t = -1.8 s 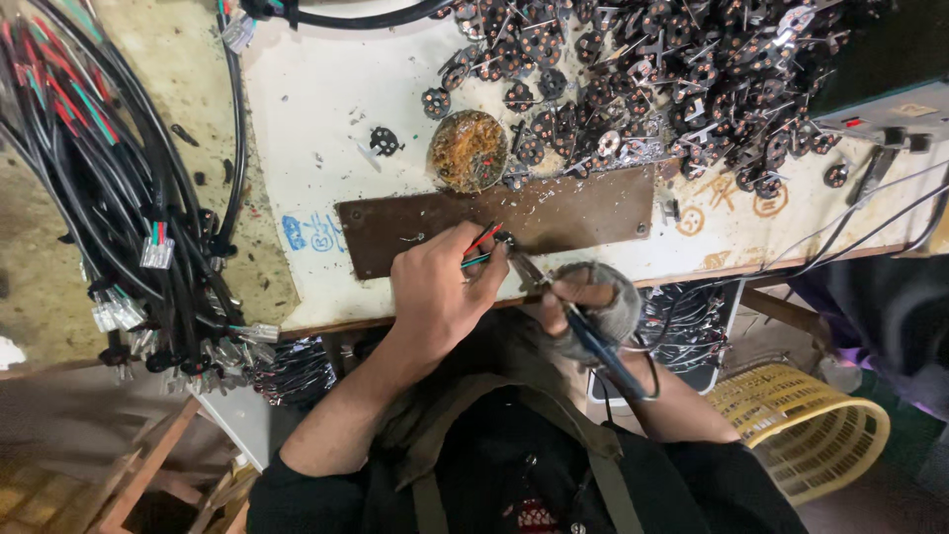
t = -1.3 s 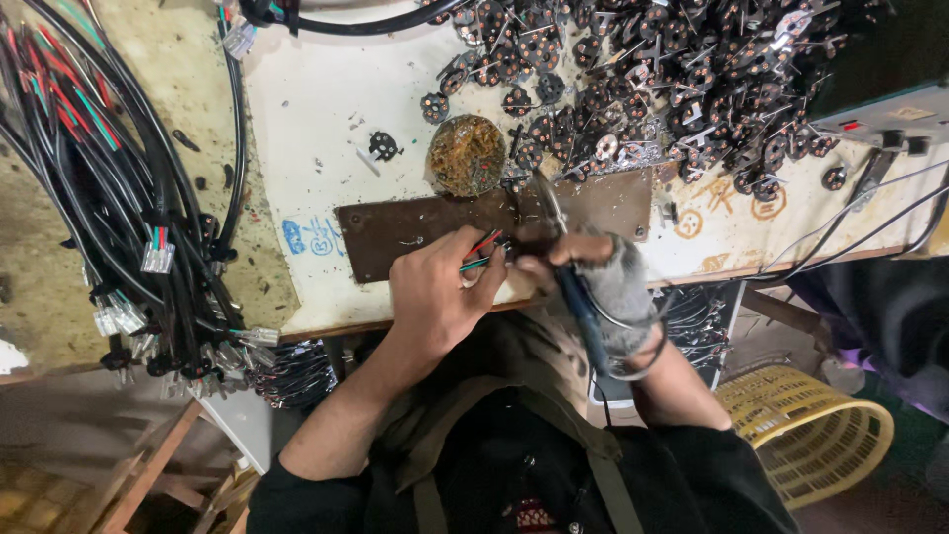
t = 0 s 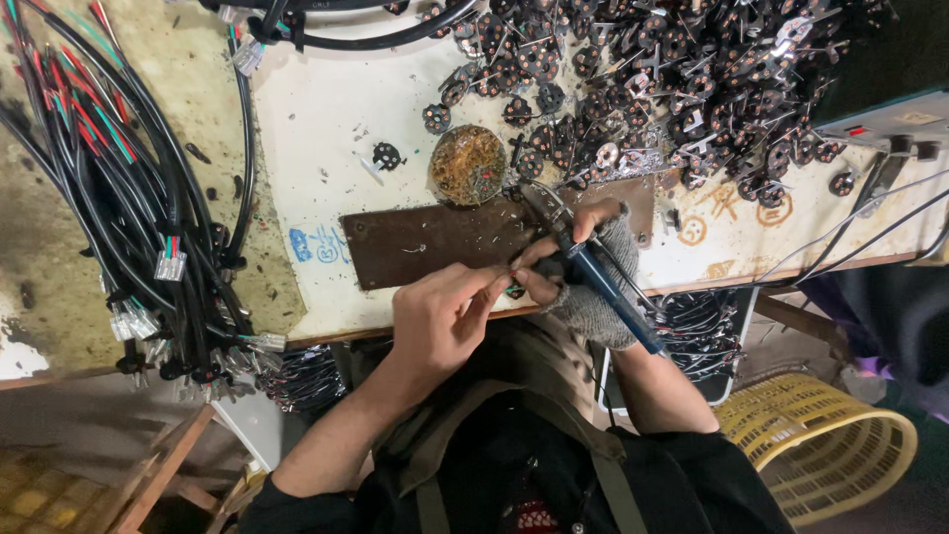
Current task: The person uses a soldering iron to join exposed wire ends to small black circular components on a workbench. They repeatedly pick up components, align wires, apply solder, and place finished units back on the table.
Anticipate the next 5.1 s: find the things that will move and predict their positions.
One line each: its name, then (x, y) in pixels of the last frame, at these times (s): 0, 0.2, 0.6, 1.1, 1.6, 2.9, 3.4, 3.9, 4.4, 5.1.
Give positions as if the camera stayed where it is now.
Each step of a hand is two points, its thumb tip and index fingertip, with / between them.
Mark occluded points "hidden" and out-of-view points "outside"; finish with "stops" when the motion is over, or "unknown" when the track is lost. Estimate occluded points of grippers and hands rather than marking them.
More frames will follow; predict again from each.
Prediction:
soldering iron with blue handle: (586, 267) (583, 269) (581, 276) (541, 296) (550, 297) (589, 325) (591, 323) (572, 344) (587, 325) (583, 327)
black cable with red and green wire ends: (474, 294) (445, 263) (437, 261) (478, 273) (463, 285) (491, 264) stops
small black circular component: (515, 289) (473, 255) (484, 267) (493, 263) stops
left hand: (499, 281)/(500, 268) (461, 238)/(456, 245) (468, 235)/(456, 250) (484, 277)/(479, 269) (493, 283)/(482, 284) (499, 270)/(482, 261) stops
right hand: (518, 267)/(572, 235) (518, 263)/(574, 236) (516, 269)/(567, 243) (505, 293)/(532, 263) (508, 292)/(535, 263) (538, 309)/(544, 312) (554, 303)/(565, 290) (547, 316)/(557, 302) (548, 295)/(547, 307) (550, 302)/(558, 294)

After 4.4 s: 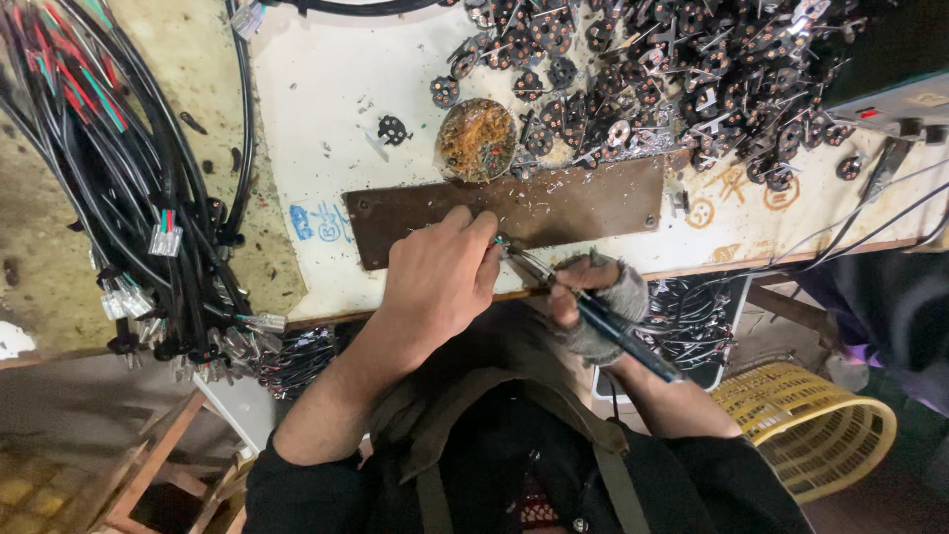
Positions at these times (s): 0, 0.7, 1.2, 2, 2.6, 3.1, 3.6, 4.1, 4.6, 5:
soldering iron with blue handle: (590, 309) (586, 310) (586, 314) (580, 278) (595, 257) (555, 267) (609, 256) (577, 253) (566, 258) (570, 264)
black cable with red and green wire ends: (491, 245) (490, 244) (489, 247) (489, 249) (488, 249) (488, 236) (491, 245) (487, 246) (431, 288) hidden
black cable with red and green wire ends: (248, 123) (248, 123) (248, 123) (248, 123) (248, 123) (248, 123) (248, 123) (248, 123) (248, 123) (220, 128)
small black circular component: hidden hidden hidden hidden hidden hidden (537, 233) (526, 230) (523, 241) (511, 240)
left hand: (499, 250)/(486, 239) (498, 250)/(482, 242) (495, 253)/(481, 244) (496, 253)/(484, 242) (497, 252)/(479, 247) (501, 243)/(488, 232) (505, 244)/(488, 240) (501, 244)/(483, 245) (454, 280)/(430, 261) (231, 177)/(180, 134)
right hand: (551, 278)/(550, 290) (553, 285)/(561, 277) (556, 287)/(555, 300) (554, 263)/(581, 246) (570, 226)/(586, 204) (560, 244)/(543, 214) (538, 230)/(598, 201) (520, 239)/(573, 214) (511, 243)/(560, 220) (511, 251)/(564, 225)

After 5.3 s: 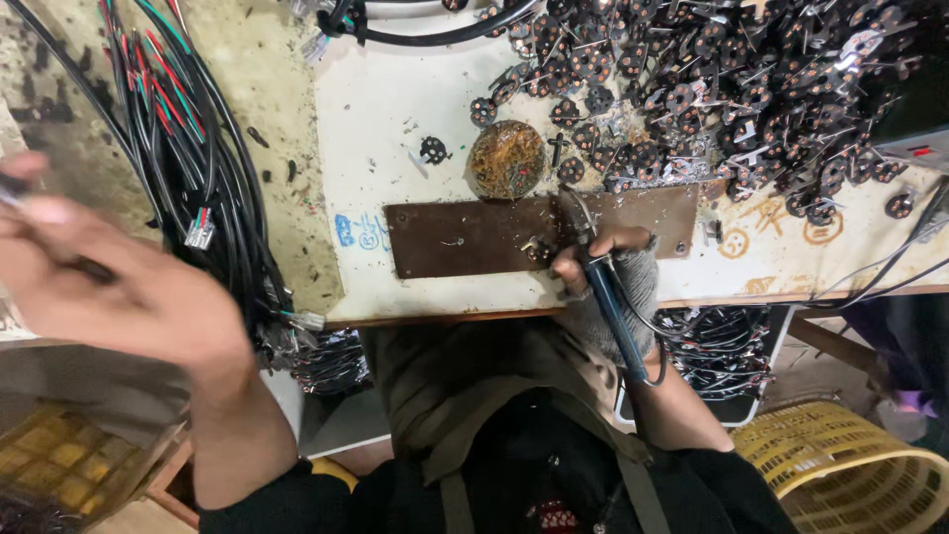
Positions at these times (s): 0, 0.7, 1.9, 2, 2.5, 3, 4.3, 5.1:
soldering iron with blue handle: (601, 282) (619, 271) (617, 279) (619, 281) (582, 293) (591, 343) (601, 326) (611, 323)
black cable with red and green wire ends: (74, 260) (503, 280) (523, 273) (474, 236) (506, 268) (507, 264) (506, 255) (504, 254)
left hand: (240, 194)/(258, 199) (535, 265)/(527, 260) (523, 262)/(519, 254) (498, 230)/(488, 229) (532, 267)/(523, 260) (534, 265)/(522, 258) (531, 257)/(520, 246) (532, 258)/(523, 248)
right hand: (555, 261)/(598, 241) (558, 255)/(603, 235) (552, 256)/(610, 243) (552, 254)/(611, 245) (535, 276)/(579, 254) (590, 297)/(599, 298) (579, 295)/(594, 288) (589, 293)/(601, 292)

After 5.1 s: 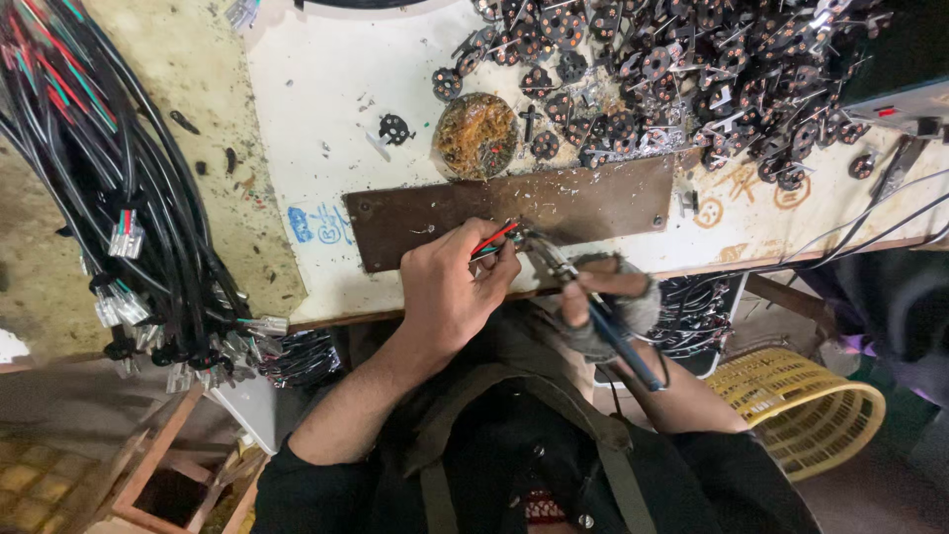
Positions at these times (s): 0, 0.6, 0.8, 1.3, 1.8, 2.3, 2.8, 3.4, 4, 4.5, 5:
soldering iron with blue handle: (593, 309) (596, 313) (583, 322) (620, 303) (594, 263) (579, 270) (598, 250) (589, 257) (578, 268) (558, 281) (590, 306)
black cable with red and green wire ends: (482, 248) (482, 249) (481, 248) (484, 245) (490, 246) (478, 254) (497, 254) (433, 213) (485, 251) (468, 256) (471, 249)
small black circular component: (517, 231) (516, 235) (514, 233) (515, 232) (527, 243) (529, 242) (529, 240) (479, 192) (516, 232) (510, 236) (508, 238)
left hand: (511, 248)/(500, 238) (512, 246)/(498, 240) (512, 246)/(498, 240) (512, 246)/(499, 241) (514, 250)/(496, 246) (513, 249)/(505, 231) (508, 256)/(505, 243) (461, 183)/(446, 205) (498, 238)/(490, 243) (498, 246)/(487, 241) (500, 243)/(486, 236)
right hand: (570, 279)/(582, 278) (558, 290)/(574, 286) (559, 284)/(574, 287) (588, 272)/(605, 265) (545, 248)/(574, 226) (526, 257)/(570, 230) (529, 235)/(592, 216) (523, 235)/(584, 223) (516, 251)/(565, 229) (511, 251)/(556, 242) (560, 280)/(578, 274)

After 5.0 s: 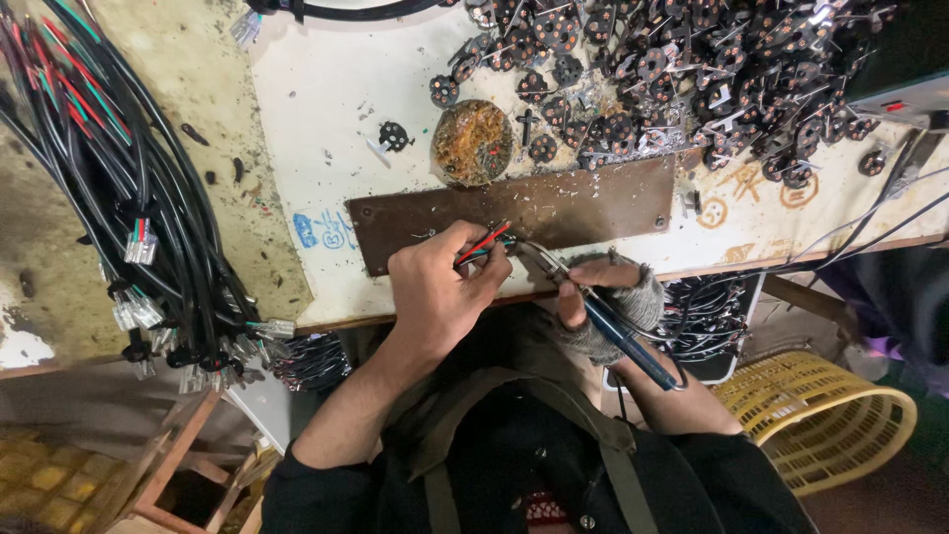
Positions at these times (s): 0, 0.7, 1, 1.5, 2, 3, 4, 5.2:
soldering iron with blue handle: (596, 310) (581, 169) (597, 144) (582, 269) (618, 228) (569, 259) (562, 276) (581, 333)
black cable with red and green wire ends: (473, 252) (469, 248) (475, 247) (472, 249) (473, 254) (460, 266) (467, 274) (484, 258)
left hand: (501, 246)/(487, 240) (502, 246)/(490, 238) (509, 247)/(491, 244) (504, 243)/(497, 221) (498, 233)/(499, 221) (496, 255)/(492, 249) (499, 267)/(494, 259) (505, 252)/(484, 254)
right hand: (565, 284)/(583, 277) (549, 146)/(586, 132) (567, 105)/(608, 88) (584, 232)/(575, 204) (568, 209)/(608, 174) (525, 225)/(575, 209) (514, 260)/(555, 241) (556, 284)/(571, 292)

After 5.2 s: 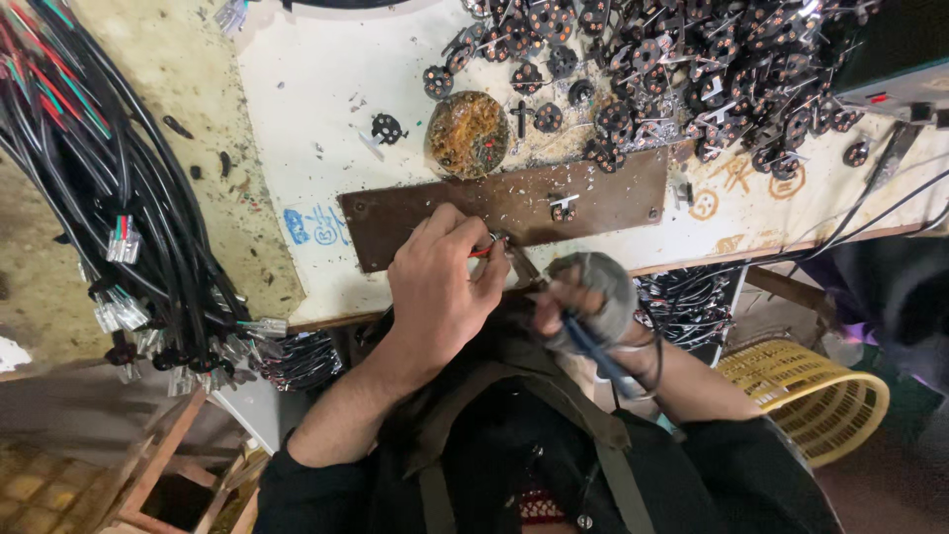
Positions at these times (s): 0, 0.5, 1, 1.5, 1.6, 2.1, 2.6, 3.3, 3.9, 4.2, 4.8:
soldering iron with blue handle: (575, 326) (580, 319) (584, 308) (572, 325) (588, 307) (595, 305) (578, 316) (600, 255) (600, 247) (588, 248) (582, 246)
small black circular component: (562, 209) (562, 209) (562, 209) (562, 209) (562, 209) (562, 209) (562, 209) (553, 212) (546, 214) (525, 227) (525, 223)
right hand: (550, 277)/(565, 285) (562, 278)/(566, 289) (578, 280)/(580, 305) (557, 281)/(565, 287) (563, 281)/(573, 275) (563, 265)/(564, 276) (554, 283)/(571, 275) (546, 241)/(585, 221) (539, 223)/(593, 198) (534, 234)/(581, 205) (525, 227)/(579, 203)

